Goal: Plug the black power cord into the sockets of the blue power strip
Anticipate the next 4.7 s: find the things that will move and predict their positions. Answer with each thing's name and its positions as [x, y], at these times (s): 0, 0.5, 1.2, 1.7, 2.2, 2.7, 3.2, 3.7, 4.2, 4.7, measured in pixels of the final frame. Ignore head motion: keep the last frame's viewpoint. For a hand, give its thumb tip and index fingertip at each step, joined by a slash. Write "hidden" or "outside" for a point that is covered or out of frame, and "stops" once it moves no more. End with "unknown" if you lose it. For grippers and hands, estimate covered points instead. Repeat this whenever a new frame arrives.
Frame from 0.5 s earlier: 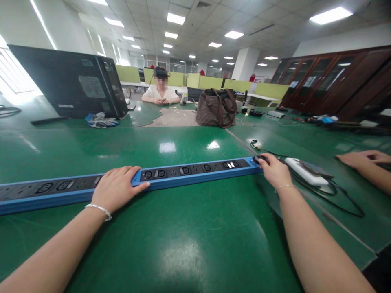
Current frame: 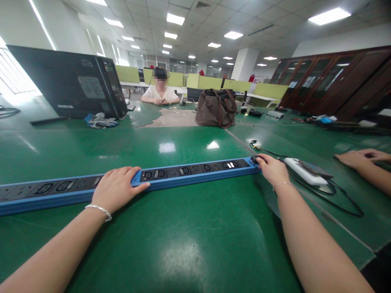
black power cord plug: [255, 160] [253, 161] [253, 160] [254, 161] [254, 160] [253, 158] [249, 159] [245, 160] stops
right hand: [258, 159]/[257, 156] [254, 160]/[254, 157] [255, 160]/[253, 158] [254, 162]/[257, 158] [256, 159]/[261, 160] [257, 158]/[259, 161] [252, 158]/[254, 162] [245, 159]/[249, 161] stops

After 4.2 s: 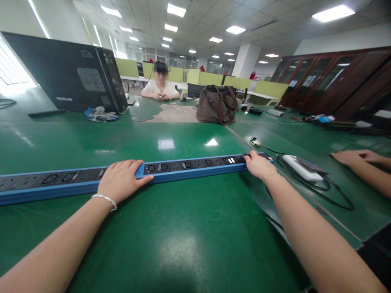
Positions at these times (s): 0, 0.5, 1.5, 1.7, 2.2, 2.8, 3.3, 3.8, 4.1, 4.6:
black power cord plug: [246, 156] [246, 157] [247, 156] [247, 157] [247, 157] [250, 152] [227, 159] [221, 159] stops
right hand: [246, 156]/[249, 159] [246, 156]/[248, 159] [246, 156]/[249, 158] [246, 156]/[249, 159] [246, 157]/[251, 160] [253, 152]/[254, 156] [228, 155]/[231, 165] [222, 156]/[226, 164] [219, 157]/[224, 163] [220, 158]/[223, 163]

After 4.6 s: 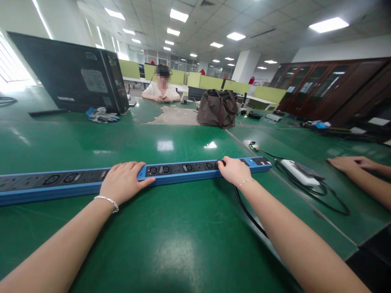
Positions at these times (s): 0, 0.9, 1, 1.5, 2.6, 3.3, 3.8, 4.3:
black power cord plug: [221, 163] [221, 162] [220, 163] [222, 162] [188, 172] [180, 165] stops
right hand: [220, 162]/[223, 167] [220, 161]/[223, 167] [220, 161]/[224, 167] [221, 161]/[226, 166] [190, 164]/[194, 180] [179, 159]/[184, 167] [178, 161]/[183, 167] [175, 164]/[180, 169]

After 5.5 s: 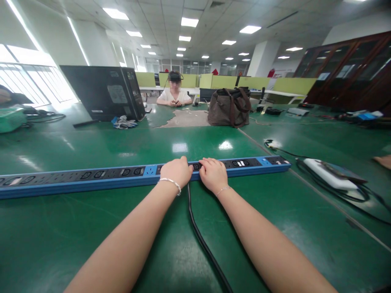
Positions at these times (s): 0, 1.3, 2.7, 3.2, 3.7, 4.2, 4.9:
black power cord plug: [189, 167] [189, 167] [186, 164] [142, 153] [147, 164] [148, 164] [148, 167]
left hand: [191, 165]/[185, 165] [188, 163]/[186, 163] [188, 156]/[185, 158] [143, 149]/[143, 152] [149, 163]/[146, 165] stops

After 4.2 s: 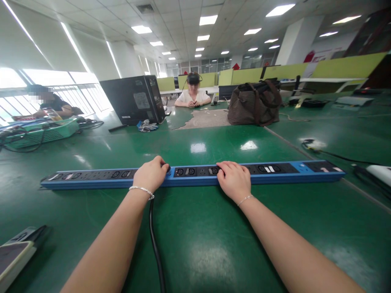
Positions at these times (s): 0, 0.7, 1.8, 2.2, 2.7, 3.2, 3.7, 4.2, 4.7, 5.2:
black power cord plug: [166, 167] [166, 169] [170, 168] [169, 169] [161, 153] [120, 156] [132, 170] [133, 169] stops
left hand: [167, 165]/[164, 168] [169, 167]/[164, 169] [172, 168]/[168, 169] [172, 168]/[167, 170] [162, 154]/[156, 154] [122, 154]/[119, 155] [133, 167]/[130, 169] [135, 167]/[131, 167] [137, 169]/[133, 170] [138, 169]/[135, 170]
right hand: [221, 170]/[217, 166] [222, 170]/[217, 166] [214, 173]/[212, 166] [206, 180]/[206, 167] stops

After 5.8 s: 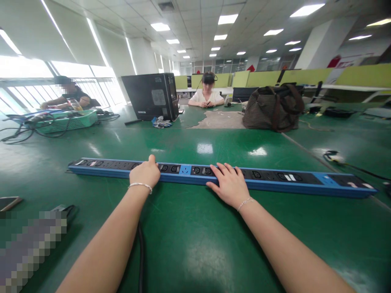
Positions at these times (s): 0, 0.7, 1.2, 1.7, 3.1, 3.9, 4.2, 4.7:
black power cord plug: [155, 166] [157, 164] [156, 165] [131, 138] [110, 161] [114, 163] [112, 163] [110, 163]
left hand: [156, 163]/[154, 163] [159, 163]/[156, 164] [159, 163]/[156, 164] [133, 138]/[130, 139] [111, 159]/[106, 160] stops

